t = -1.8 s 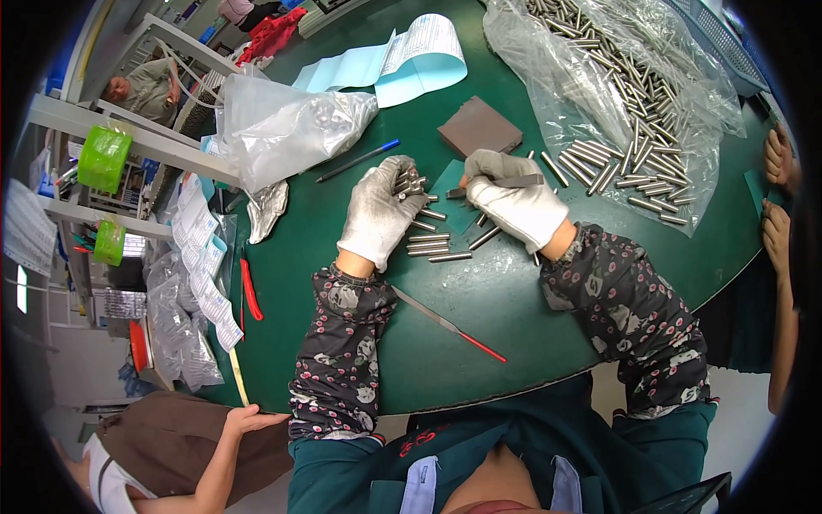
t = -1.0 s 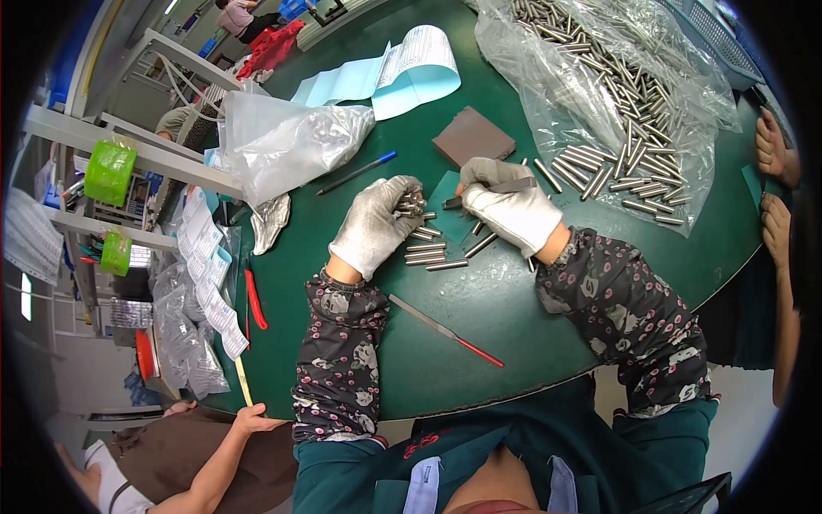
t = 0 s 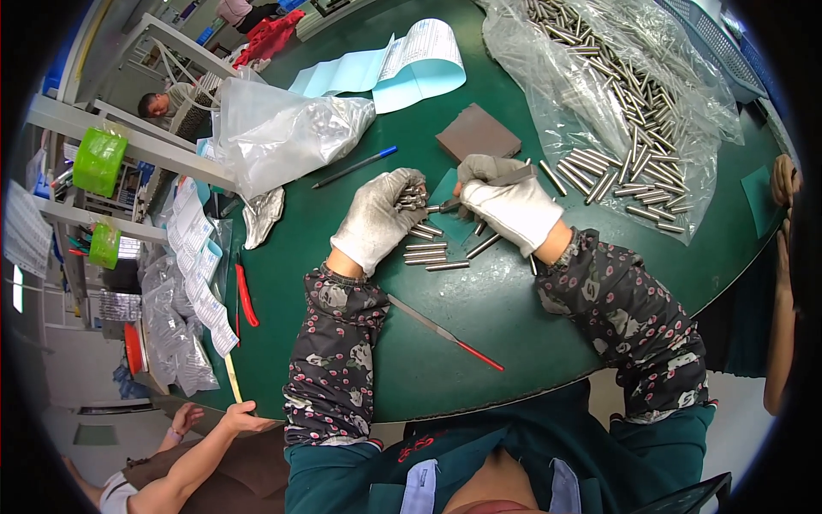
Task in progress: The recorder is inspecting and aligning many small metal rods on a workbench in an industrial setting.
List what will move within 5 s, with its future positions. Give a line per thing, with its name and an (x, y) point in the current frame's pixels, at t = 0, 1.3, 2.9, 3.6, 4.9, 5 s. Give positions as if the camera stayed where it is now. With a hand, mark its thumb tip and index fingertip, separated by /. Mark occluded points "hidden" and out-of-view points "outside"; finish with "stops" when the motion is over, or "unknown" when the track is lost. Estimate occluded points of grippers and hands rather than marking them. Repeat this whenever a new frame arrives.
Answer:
bundle of small metal rods: (412, 198) (408, 197) (419, 187) (450, 174) (409, 226) (410, 230)
flat metal scraper blade: (488, 188) (470, 195) (465, 192) hidden (449, 196) (448, 195)
left hand: (421, 213)/(418, 182) (420, 212)/(419, 182) (430, 204)/(429, 176) (443, 194)/(440, 163) (406, 231)/(418, 210) (407, 233)/(421, 214)
right hand: (463, 191)/(460, 194) (476, 174)/(467, 179) (469, 174)/(467, 185) unknown

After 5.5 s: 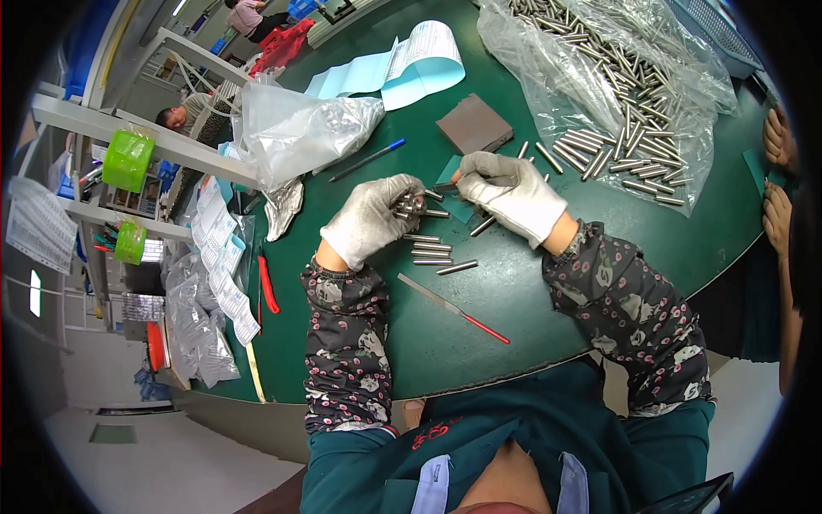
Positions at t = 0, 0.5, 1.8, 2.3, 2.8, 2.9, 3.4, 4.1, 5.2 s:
bundle of small metal rods: (410, 206) (376, 228) (422, 183) (419, 185) (418, 184) (417, 184) (418, 184) (396, 186) (386, 193)
flat metal scraper blade: (457, 185) (460, 184) (478, 174) (478, 175) (480, 174) (478, 174) (479, 172) (477, 182) (464, 191)
left hand: (414, 219)/(417, 195) (378, 237)/(385, 219) (424, 193)/(427, 167) (426, 199)/(426, 170) (428, 200)/(424, 170) (428, 201)/(424, 170) (429, 201)/(426, 170) (419, 200)/(407, 173) (407, 205)/(393, 188)
right hand: (461, 184)/(455, 182) (457, 185)/(453, 186) (475, 163)/(467, 169) (475, 165)/(467, 169) (472, 167)/(466, 173) (472, 167)/(466, 172) (470, 172)/(463, 178) (470, 177)/(466, 181) (467, 193)/(463, 194)

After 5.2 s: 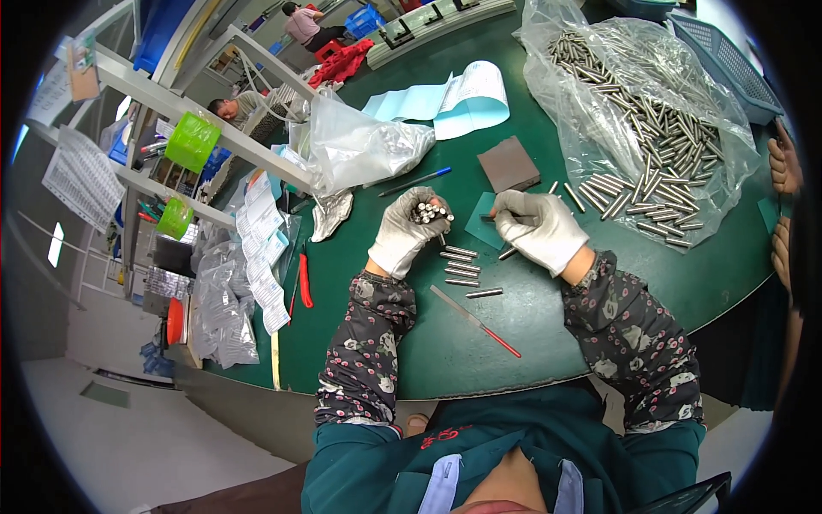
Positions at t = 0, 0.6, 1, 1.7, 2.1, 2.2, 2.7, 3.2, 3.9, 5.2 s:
bundle of small metal rods: (430, 212) (401, 263) (409, 266) (412, 270) (415, 269) (412, 272) (416, 265) stops
flat metal scraper blade: (500, 216) (466, 238) stops
small metal rod: hidden hidden (426, 262) (430, 269) (433, 271) (430, 273) (424, 264) (426, 269) (439, 247) hidden
small metal rod: (443, 239) (443, 239) (443, 239) (443, 239) (443, 239) (443, 239) (443, 239) (443, 239) (443, 239) (425, 222)
left hand: (448, 225)/(438, 208) (417, 270)/(403, 250) (429, 272)/(416, 253) (435, 280)/(417, 257) (436, 279)/(419, 257) (435, 281)/(418, 258) (438, 275)/(406, 227) (441, 276)/(403, 225) (431, 276)/(408, 230) (430, 274)/(417, 238)
right hand: (501, 220)/(498, 221) (481, 236)/(465, 228) (429, 263)/(426, 253) (434, 269)/(434, 267) (436, 268)/(432, 267) (438, 269)/(432, 269) (428, 271)/(427, 257) (427, 275)/(426, 262) (453, 238)/(452, 231) (441, 226)/(448, 220)

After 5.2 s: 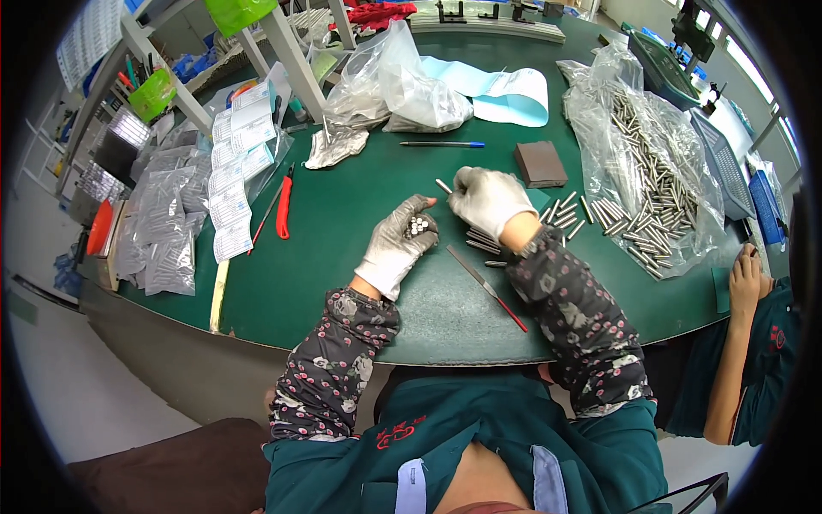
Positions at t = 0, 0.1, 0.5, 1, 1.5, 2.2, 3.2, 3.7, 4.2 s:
small metal rod: (444, 188) (446, 197) (440, 226) (441, 234) (440, 237) (445, 232) (492, 207) stops
left hand: (435, 241)/(432, 201) (434, 241)/(431, 205) (439, 243)/(432, 204) (440, 247)/(434, 207) (440, 249)/(435, 209) (435, 250)/(435, 213) (432, 244)/(419, 183) stops
right hand: (462, 196)/(467, 194) (464, 202)/(467, 200) (446, 231)/(441, 228) (446, 236)/(442, 235) (445, 236)/(441, 237) (463, 219)/(459, 215) (443, 235)/(441, 228) (436, 232)/(436, 229) (438, 230)/(437, 228)

